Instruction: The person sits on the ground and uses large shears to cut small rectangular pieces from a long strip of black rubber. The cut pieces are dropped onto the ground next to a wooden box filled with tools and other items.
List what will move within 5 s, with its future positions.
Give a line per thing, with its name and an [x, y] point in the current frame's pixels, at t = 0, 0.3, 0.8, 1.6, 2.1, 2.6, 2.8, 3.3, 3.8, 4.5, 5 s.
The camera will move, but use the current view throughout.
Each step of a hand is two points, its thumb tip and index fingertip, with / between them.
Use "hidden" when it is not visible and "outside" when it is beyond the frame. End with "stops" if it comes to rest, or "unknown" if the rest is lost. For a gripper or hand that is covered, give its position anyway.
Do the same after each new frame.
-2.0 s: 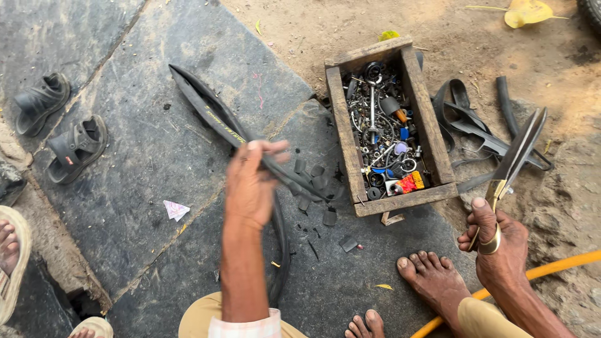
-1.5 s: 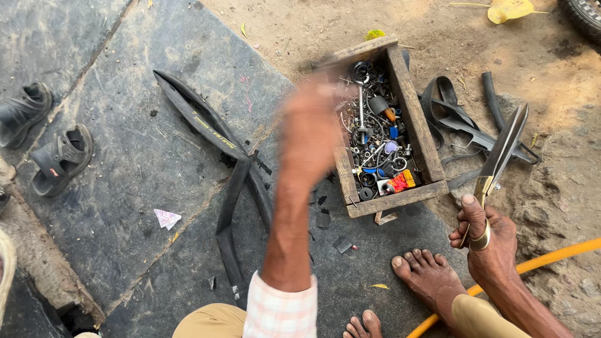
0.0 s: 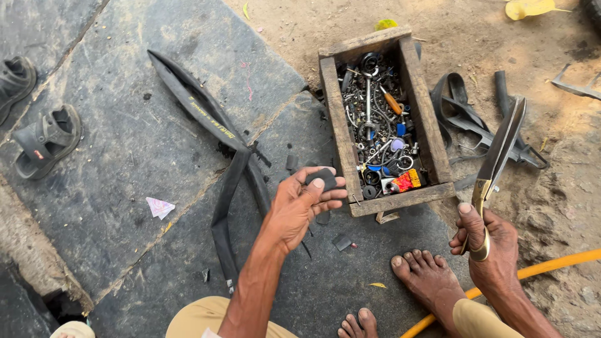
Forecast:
large brass-handled shears: [483, 188] [442, 200] [399, 220] [398, 216] [398, 215] [397, 219] [397, 221] [413, 208] [400, 217] [400, 216] [403, 213]
small black rubber patch: [321, 179] [339, 171] [365, 166] [367, 168] [370, 174] [355, 169] [354, 168] [361, 173] [367, 177] [372, 178] [367, 176]
left hand: [322, 178]/[330, 171] [337, 167]/[347, 165] [367, 166]/[369, 162] [372, 167]/[372, 169] [373, 172]/[374, 175] [361, 167]/[363, 170] [361, 166]/[362, 169] [359, 170]/[353, 164] [362, 171]/[368, 170] [366, 173]/[371, 172] [363, 170]/[363, 168]
right hand: [465, 208]/[458, 225] [438, 234]/[438, 246] [406, 257]/[412, 267] [403, 250]/[410, 265] [408, 250]/[415, 264] [402, 255]/[410, 266] [402, 255]/[412, 268] [421, 239]/[425, 257] [412, 252]/[415, 265] [409, 250]/[417, 263] [413, 246]/[420, 262]

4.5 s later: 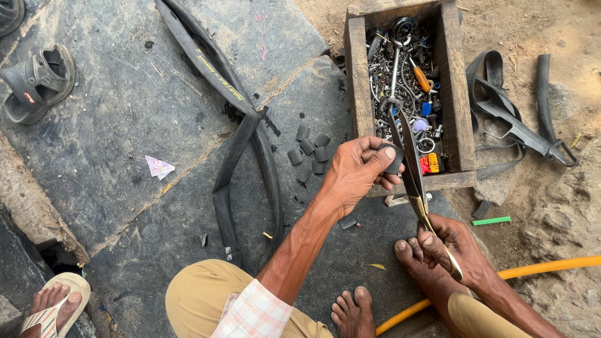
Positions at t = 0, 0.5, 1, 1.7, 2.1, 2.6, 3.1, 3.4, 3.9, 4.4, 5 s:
large brass-handled shears: [416, 199] [420, 196] [411, 204] [409, 205] [409, 204] [434, 187] [480, 173] [467, 175] [461, 151] [419, 131] [419, 131]
small black rubber patch: [392, 157] [388, 153] [376, 148] [378, 152] [378, 152] [378, 147] [275, 127] [268, 124] [287, 134] [282, 193] [308, 207]
left hand: [389, 150]/[392, 150] [385, 147]/[385, 145] [377, 146]/[382, 143] [378, 152]/[382, 153] [379, 150]/[382, 150] [378, 150]/[383, 145] [267, 99]/[272, 120] [280, 106]/[274, 118] [281, 129]/[286, 125] [275, 192]/[272, 189] [302, 204]/[300, 196]
right hand: [420, 235]/[424, 248] [425, 231]/[427, 247] [419, 242]/[422, 254] [412, 242]/[419, 252] [413, 239]/[418, 252] [434, 221]/[433, 235] [465, 200]/[456, 218] [452, 203]/[451, 222] [454, 196]/[470, 199] [373, 208]/[371, 203] [349, 221]/[352, 213]

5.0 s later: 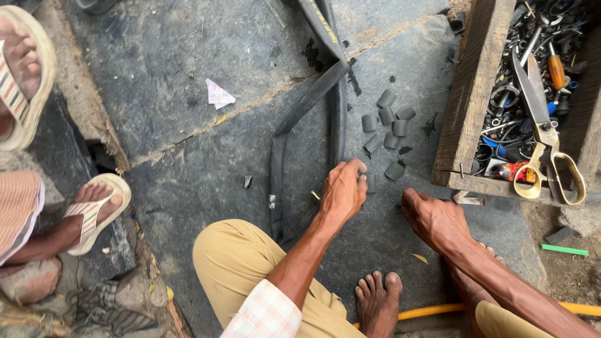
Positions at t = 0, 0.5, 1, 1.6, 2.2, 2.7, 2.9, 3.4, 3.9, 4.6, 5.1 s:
large brass-handled shears: [546, 134] [546, 134] [546, 134] [546, 134] [570, 114] outside outside outside stops
small black rubber patch: [404, 207] [433, 214] [425, 207] [416, 213] [441, 214] stops
small black rubber patch: [395, 171] [410, 172] [404, 183] [400, 199] [441, 196] stops
left hand: [362, 177]/[362, 168] [398, 179]/[408, 167] [397, 189]/[406, 185] [403, 198]/[399, 199] [413, 181]/[412, 182] [419, 177]/[416, 178] [424, 177]/[421, 176] [416, 171]/[414, 171] [423, 176]/[421, 174] [426, 178]/[424, 176] [448, 183]/[441, 158]
right hand: [405, 208]/[410, 201] [439, 222]/[435, 203] [431, 214]/[431, 205] [426, 219]/[432, 216] [559, 128]/[558, 106] outside outside [537, 120]/[524, 88] [591, 183]/[556, 152] [571, 110]/[564, 85] [568, 120]/[591, 125]

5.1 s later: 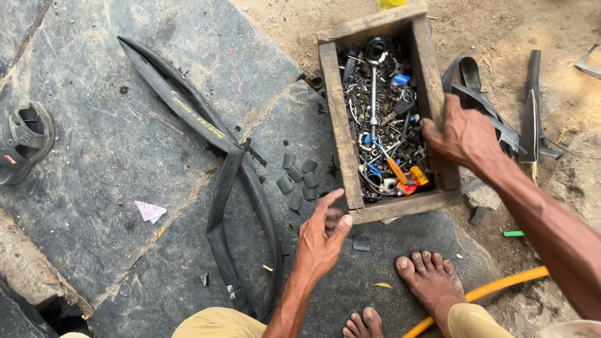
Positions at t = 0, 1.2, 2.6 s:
wooden box of tools: [388, 115] [406, 123] [403, 120]
left hand: [348, 219]/[341, 196] [343, 211]/[333, 184] [393, 240]/[382, 204]
right hand: [427, 123]/[448, 117] [423, 196]/[416, 177] [407, 219]/[408, 213]

